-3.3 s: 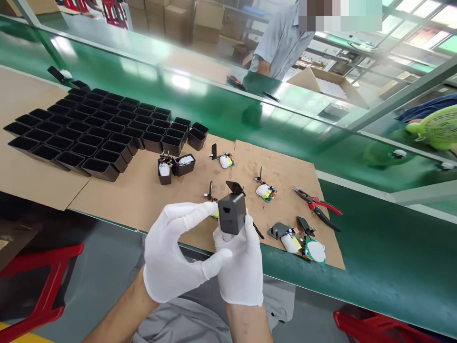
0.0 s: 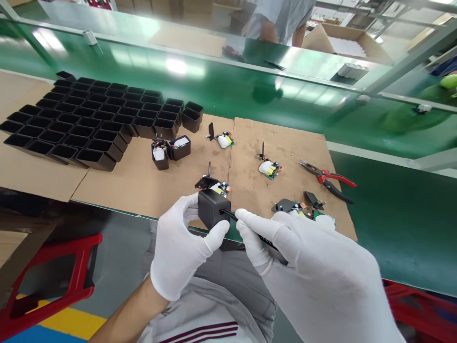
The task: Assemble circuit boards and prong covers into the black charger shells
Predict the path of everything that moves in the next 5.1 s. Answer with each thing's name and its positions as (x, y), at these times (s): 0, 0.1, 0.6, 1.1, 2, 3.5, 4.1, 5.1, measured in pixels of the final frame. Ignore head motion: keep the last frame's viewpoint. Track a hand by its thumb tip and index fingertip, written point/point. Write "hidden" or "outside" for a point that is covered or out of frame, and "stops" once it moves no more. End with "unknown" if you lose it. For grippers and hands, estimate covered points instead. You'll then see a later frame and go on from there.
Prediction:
black charger with prong cover: (214, 208) (214, 208) (212, 204) (210, 203) (171, 190) (185, 197) (191, 197) (185, 199)
black tweezers: (257, 234) (258, 235) (235, 212) (231, 207) (248, 175) (227, 180) stops
left hand: (222, 220)/(213, 200) (222, 220)/(214, 201) (217, 210)/(204, 192) (216, 208)/(201, 192) (181, 196)/(162, 178) (191, 194)/(183, 188) (190, 195)/(183, 192) (183, 196)/(180, 201)
right hand: (254, 215)/(249, 224) (255, 215)/(247, 219) (246, 217)/(233, 199) (243, 215)/(229, 201) (237, 186)/(241, 177) (194, 195)/(188, 187) (197, 203)/(201, 188) (197, 203)/(192, 194)

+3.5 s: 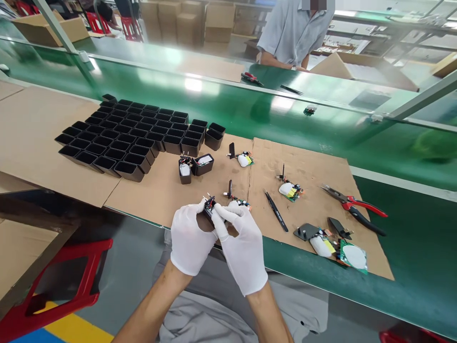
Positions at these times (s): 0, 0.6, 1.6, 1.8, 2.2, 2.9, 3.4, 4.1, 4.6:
left hand: (212, 212)/(206, 206) (211, 213)/(205, 210) (204, 214)/(201, 218) (209, 214)/(203, 215) (212, 228)/(207, 205) (211, 229)/(209, 200) (216, 220)/(206, 208) (208, 213)/(206, 216) (206, 210)/(206, 221)
right hand: (217, 214)/(212, 206) (219, 223)/(225, 208) (220, 222)/(217, 214) (216, 220)/(220, 206) (229, 204)/(221, 190) (216, 213)/(220, 214) (215, 217)/(219, 213) (217, 217)/(214, 215) (215, 221)/(213, 212)

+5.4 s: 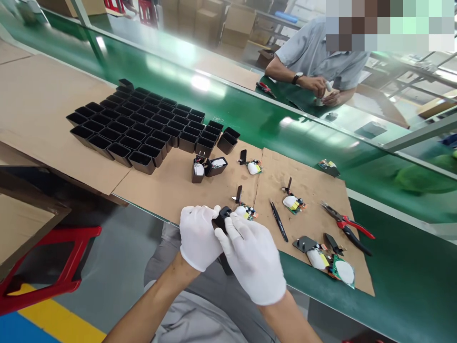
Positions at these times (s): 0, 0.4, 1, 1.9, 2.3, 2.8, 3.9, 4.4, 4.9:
black charger with prong cover: (222, 219) (221, 222) (218, 220) (222, 226) (220, 219) (219, 222) (228, 216) (243, 227) (268, 246)
left hand: (218, 212)/(217, 220) (222, 216)/(217, 218) (221, 214)/(218, 214) (219, 217)/(224, 207) (219, 220)/(217, 198) (219, 220)/(223, 205) (214, 228)/(196, 185) (238, 248)/(222, 204) (257, 254)/(256, 219)
right hand: (222, 229)/(224, 219) (227, 218)/(227, 222) (225, 219)/(222, 218) (226, 223)/(221, 212) (226, 225)/(226, 213) (225, 228)/(218, 217) (228, 223)/(227, 213) (244, 226)/(233, 215) (259, 241)/(260, 236)

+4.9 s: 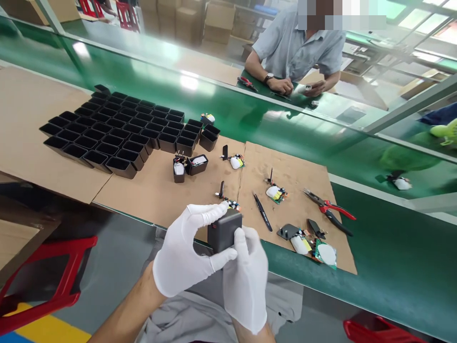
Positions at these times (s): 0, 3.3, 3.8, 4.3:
black charger with prong cover: (225, 232) (274, 85) stops
black charger shell: (208, 140) (208, 140) (212, 144) (228, 191)
circuit board with prong cover: (236, 162) (314, 239) (338, 264) (363, 290)
left hand: (231, 244)/(224, 210) (211, 153)/(205, 162) (227, 145)/(219, 142) (239, 194)/(241, 187)
right hand: (234, 231)/(238, 226) (330, 226)/(315, 233) unknown

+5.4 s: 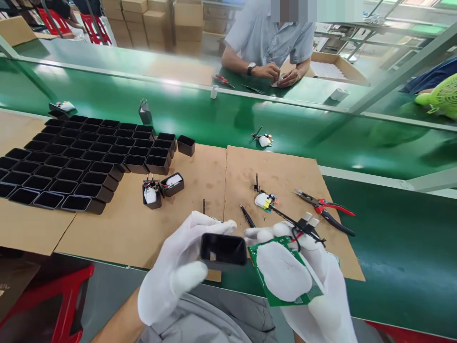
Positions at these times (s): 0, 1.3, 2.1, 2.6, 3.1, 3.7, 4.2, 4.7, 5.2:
black charger shell: (224, 251) (221, 295) (220, 296) (219, 293) (218, 297) (217, 292) stops
circuit board with prong cover: (283, 272) (246, 306) (240, 310) (242, 309) (236, 309) (230, 296) (232, 301) (234, 307) (230, 304)
left hand: (219, 266)/(231, 228) (257, 317)/(238, 257) (248, 310)/(234, 257) (243, 304)/(233, 254) (242, 306)/(234, 258) (250, 312)/(236, 258) (248, 316)/(231, 252) (246, 311)/(231, 253) (246, 311)/(230, 254)
right hand: (305, 297)/(279, 235) outside/(252, 272) outside/(251, 325) outside/(256, 273) outside/(235, 286) (220, 324)/(236, 281) unknown

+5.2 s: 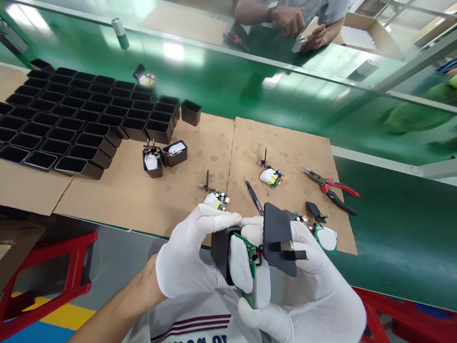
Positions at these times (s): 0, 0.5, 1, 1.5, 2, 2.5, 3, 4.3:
black tweezers: (254, 197) (254, 197) (254, 197) (254, 197) (254, 197) (254, 197) (260, 199) (271, 272)
black charger shell: (224, 254) (225, 252) (226, 232) (206, 217) (242, 216) (243, 232) (225, 241) (211, 227)
circuit board with prong cover: (244, 265) (238, 257) (226, 230) (216, 211) (233, 195) (233, 202) (214, 206) (193, 202)
left hand: (254, 274)/(243, 220) (253, 271)/(244, 221) (245, 254)/(227, 210) (217, 219)/(208, 194) (245, 238)/(229, 201) (251, 251)/(232, 212) (235, 257)/(213, 220) (221, 240)/(197, 220)
right hand: (231, 294)/(258, 253) (226, 269)/(240, 245) (227, 252)/(237, 231) (214, 229)/(214, 216) (239, 228)/(217, 197) unknown

